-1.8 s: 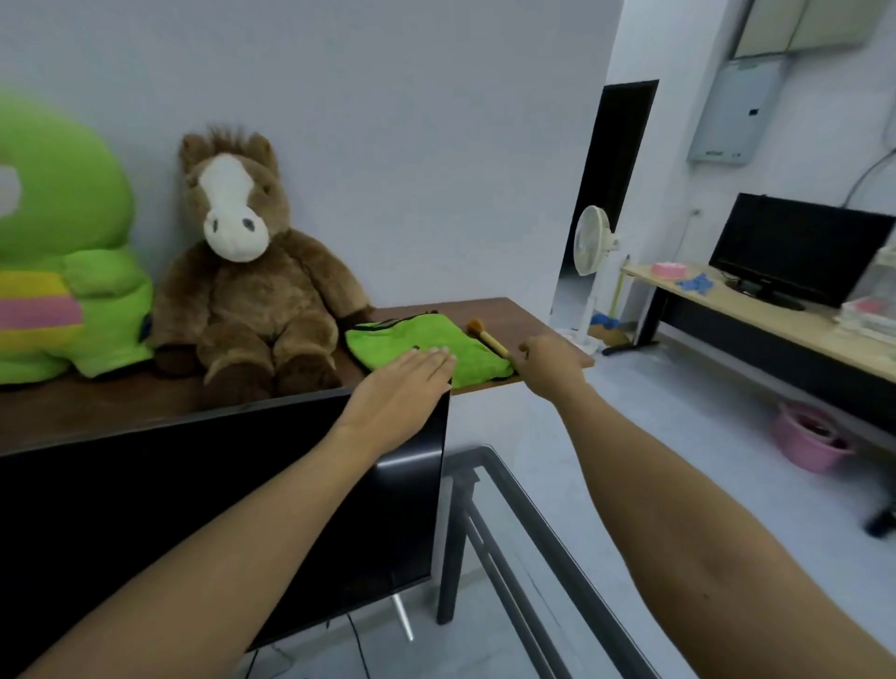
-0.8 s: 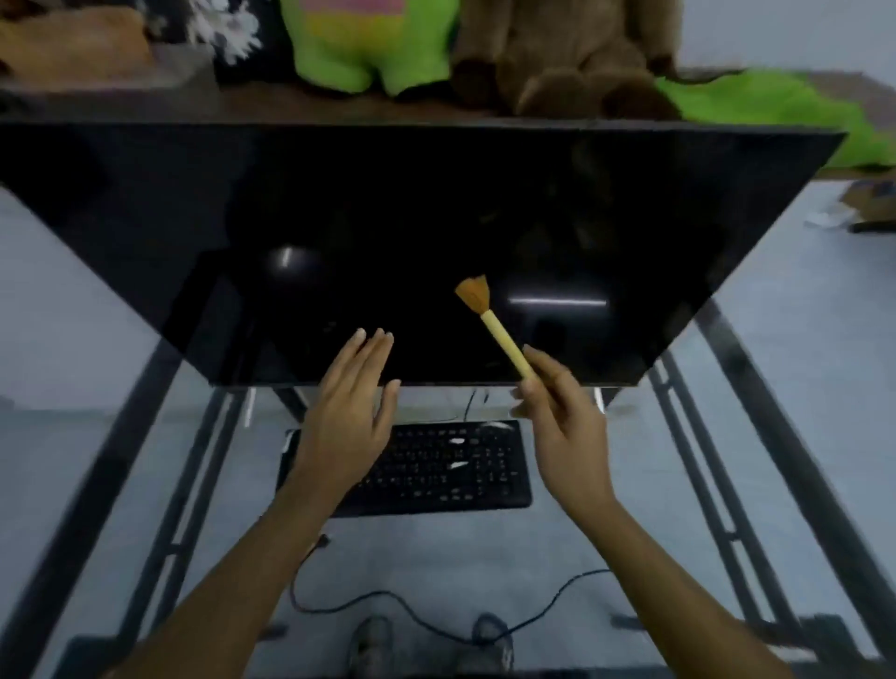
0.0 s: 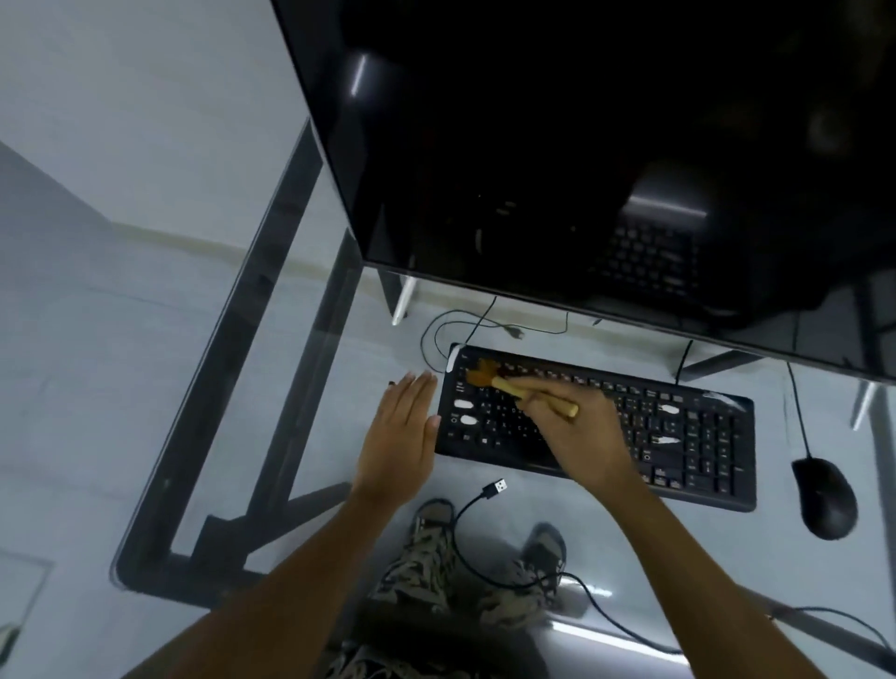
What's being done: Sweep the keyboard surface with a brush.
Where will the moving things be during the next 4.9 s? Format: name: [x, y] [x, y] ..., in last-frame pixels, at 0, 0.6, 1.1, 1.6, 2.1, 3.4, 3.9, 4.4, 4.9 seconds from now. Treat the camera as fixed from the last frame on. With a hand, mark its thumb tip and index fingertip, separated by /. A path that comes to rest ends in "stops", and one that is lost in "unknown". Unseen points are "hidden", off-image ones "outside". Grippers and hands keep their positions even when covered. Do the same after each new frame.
yellow-handled brush: [521, 389] [548, 428] [537, 468] [477, 500] [538, 480] [596, 485] [612, 437] [622, 372] [632, 397]
left hand: [433, 411]/[431, 379] [431, 413]/[429, 381] [429, 412]/[429, 381] [427, 412]/[428, 380] [430, 414]/[429, 379] [518, 517]/[522, 459] stops
right hand: [531, 398]/[514, 378] [554, 417]/[530, 411] [536, 454]/[512, 460] [479, 511]/[460, 493] [547, 484]/[525, 466] [608, 498]/[582, 485] [629, 432]/[599, 421] [625, 376]/[604, 362] [654, 376]/[627, 373]

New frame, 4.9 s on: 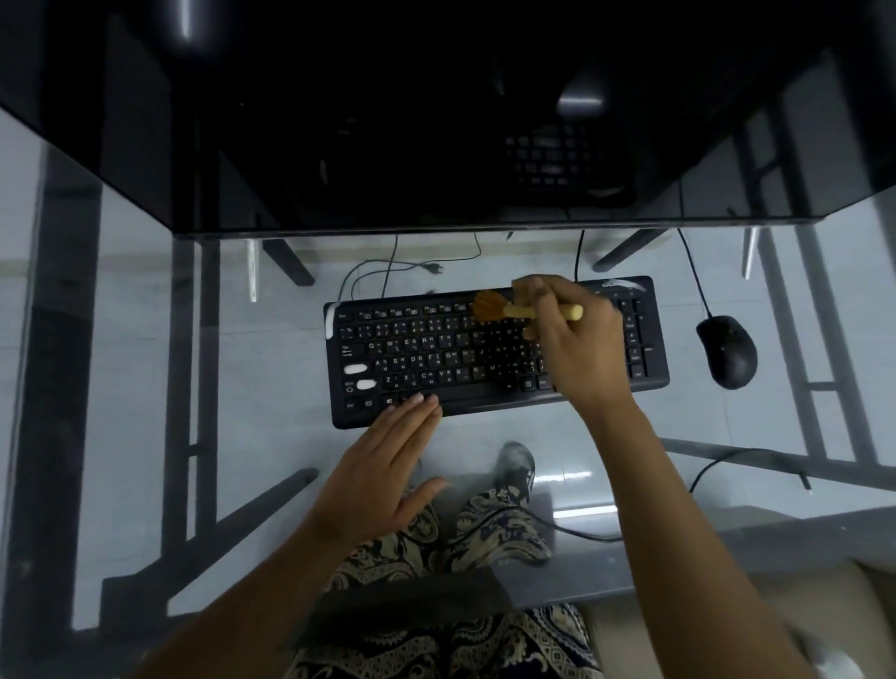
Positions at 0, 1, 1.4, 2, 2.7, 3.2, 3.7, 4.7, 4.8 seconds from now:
yellow-handled brush: [526, 309] [550, 350] [599, 301] [642, 410] [687, 389] [698, 392] [709, 352] [720, 318] [728, 309]
left hand: [445, 470]/[435, 404] [483, 419]/[477, 377] [495, 414]/[480, 375] [508, 406]/[491, 373] [549, 389]/[529, 352] [549, 398]/[522, 350] [544, 397]/[521, 346] stops
right hand: [540, 281]/[513, 285] [556, 344]/[527, 350] [590, 308]/[574, 283] [644, 414]/[620, 413] [689, 392]/[667, 379] [707, 394]/[682, 381] [706, 347]/[679, 339] [708, 312]/[690, 310] [719, 309]/[696, 296]

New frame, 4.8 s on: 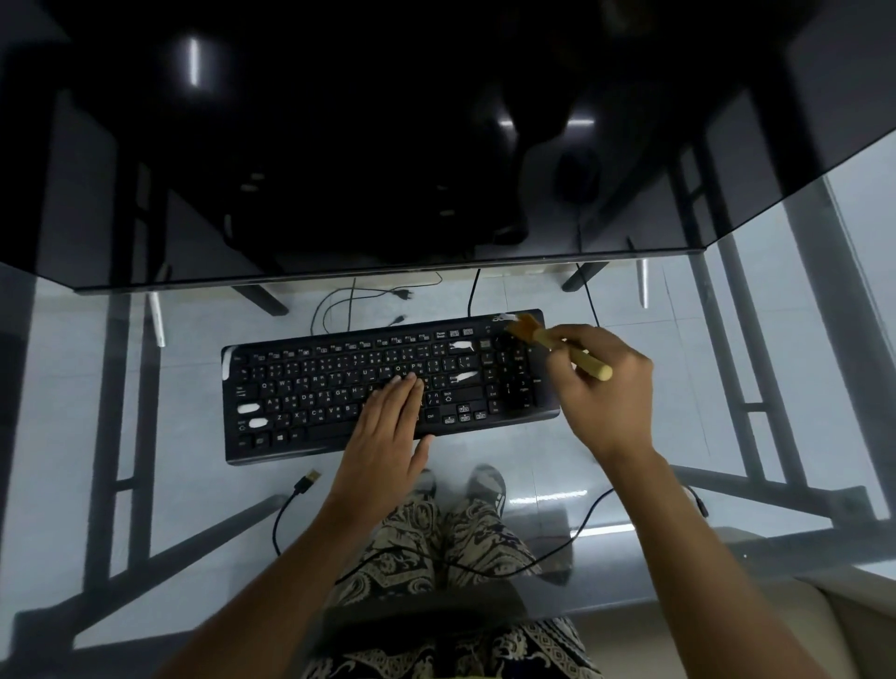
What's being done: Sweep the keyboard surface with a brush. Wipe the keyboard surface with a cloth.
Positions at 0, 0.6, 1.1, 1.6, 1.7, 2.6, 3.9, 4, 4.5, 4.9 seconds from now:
yellow-handled brush: [560, 349] [560, 376] [484, 306] [432, 351] [426, 366] [599, 364] outside hidden hidden hidden
left hand: [427, 434]/[413, 382] [425, 433]/[411, 383] [424, 435]/[413, 383] [367, 433]/[353, 394] [359, 444]/[351, 408] [456, 392]/[462, 365] outside unknown
right hand: [562, 347]/[547, 335] [550, 370]/[543, 368] [486, 308]/[471, 297] [435, 354]/[417, 337] [430, 367]/[416, 350] [576, 392]/[574, 369] unknown

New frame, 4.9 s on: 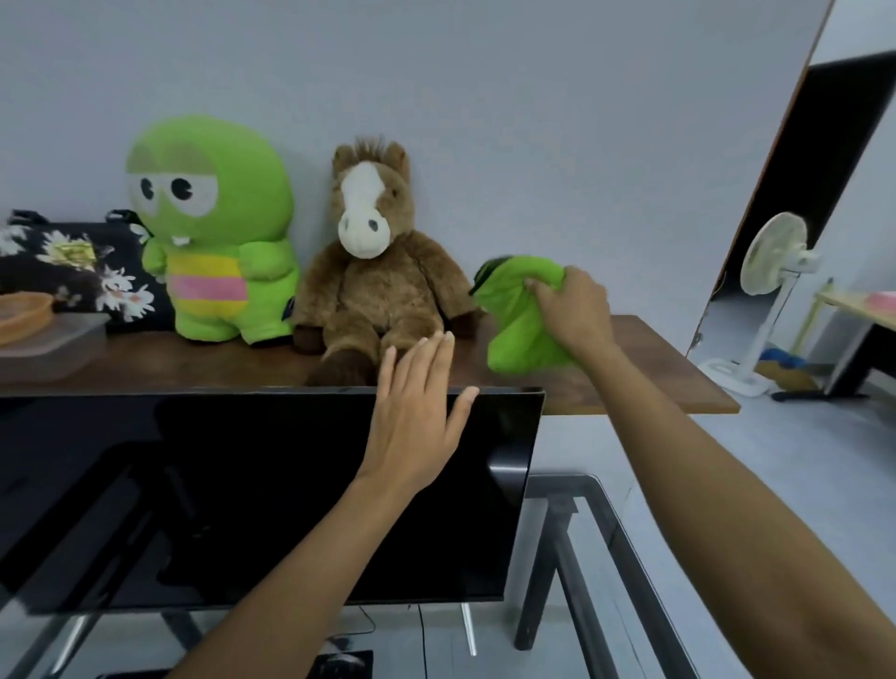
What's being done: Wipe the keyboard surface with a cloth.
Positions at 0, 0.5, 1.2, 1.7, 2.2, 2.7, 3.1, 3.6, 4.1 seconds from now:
green cloth with black trim: [524, 314] [266, 437] outside outside outside [148, 676] [147, 667] [151, 663] outside
left hand: [468, 382]/[445, 336] [164, 454]/[168, 420] outside/[33, 663] outside outside outside outside outside outside
right hand: [532, 278]/[551, 288] [276, 385]/[300, 389] outside/[200, 642] outside outside outside outside/[109, 660] outside/[109, 661] outside/[133, 661]

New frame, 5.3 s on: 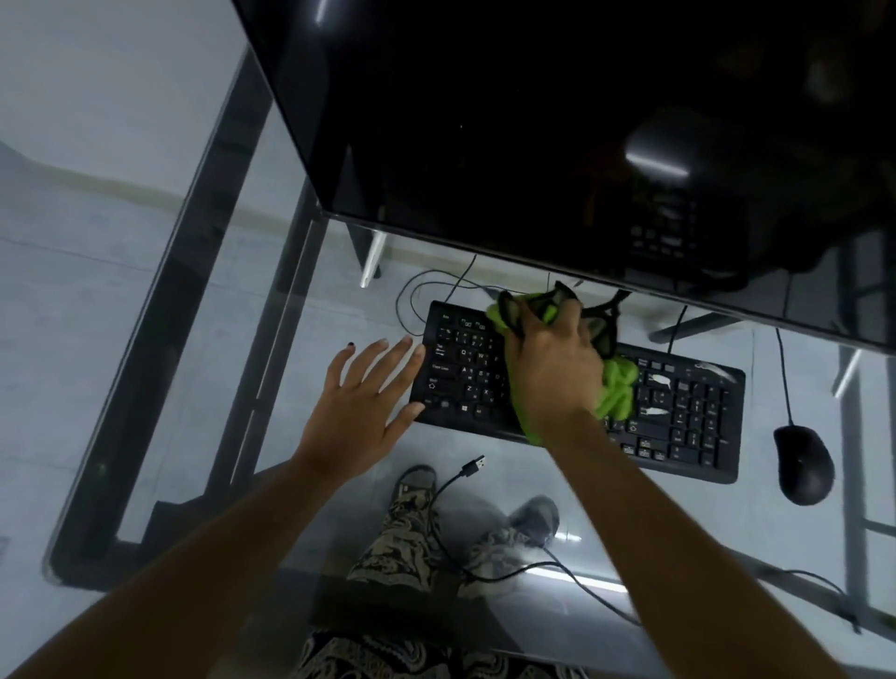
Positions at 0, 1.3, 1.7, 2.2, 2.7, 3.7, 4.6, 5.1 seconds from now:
green cloth with black trim: [563, 358] [492, 380] [481, 371] [473, 379] [478, 379] [645, 383] [559, 352] [557, 350]
left hand: [415, 399]/[412, 352] [424, 408]/[412, 355] [421, 414]/[429, 324] [415, 418]/[431, 328] [415, 422]/[429, 326] [418, 422]/[426, 321] [455, 421]/[485, 385] [461, 422]/[482, 385]
right hand: [509, 333]/[527, 308] [457, 413]/[437, 376] [443, 417]/[420, 378] [444, 413]/[410, 394] [443, 420]/[412, 393] [605, 359]/[619, 330] [508, 351]/[510, 321] [512, 299]/[535, 306]

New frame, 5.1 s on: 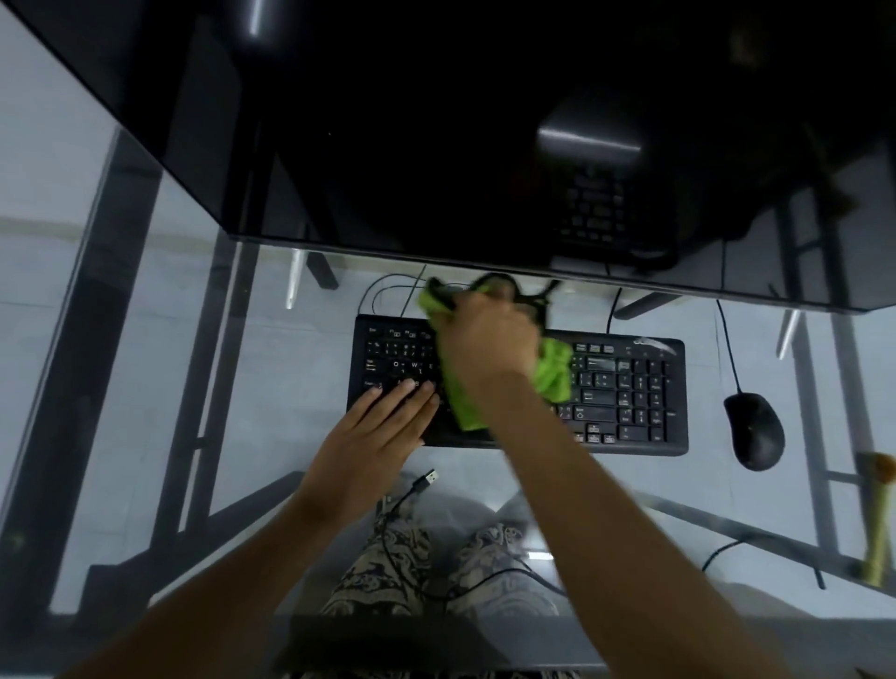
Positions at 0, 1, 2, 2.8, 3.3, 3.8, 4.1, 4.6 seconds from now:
green cloth with black trim: [496, 350] [625, 381] [647, 384] [626, 379] [672, 376] [706, 404] [700, 382] [658, 369]
left hand: [408, 436]/[426, 395] [430, 441]/[469, 403] [442, 440]/[468, 403] [442, 443]/[466, 406] [580, 448]/[556, 383] stops
right hand: [442, 303]/[470, 307] [583, 407]/[596, 369] [626, 383]/[651, 353] [614, 364]/[626, 339] [626, 375]/[646, 344] [686, 393]/[691, 360] [678, 377]/[675, 341] [622, 377]/[617, 354]

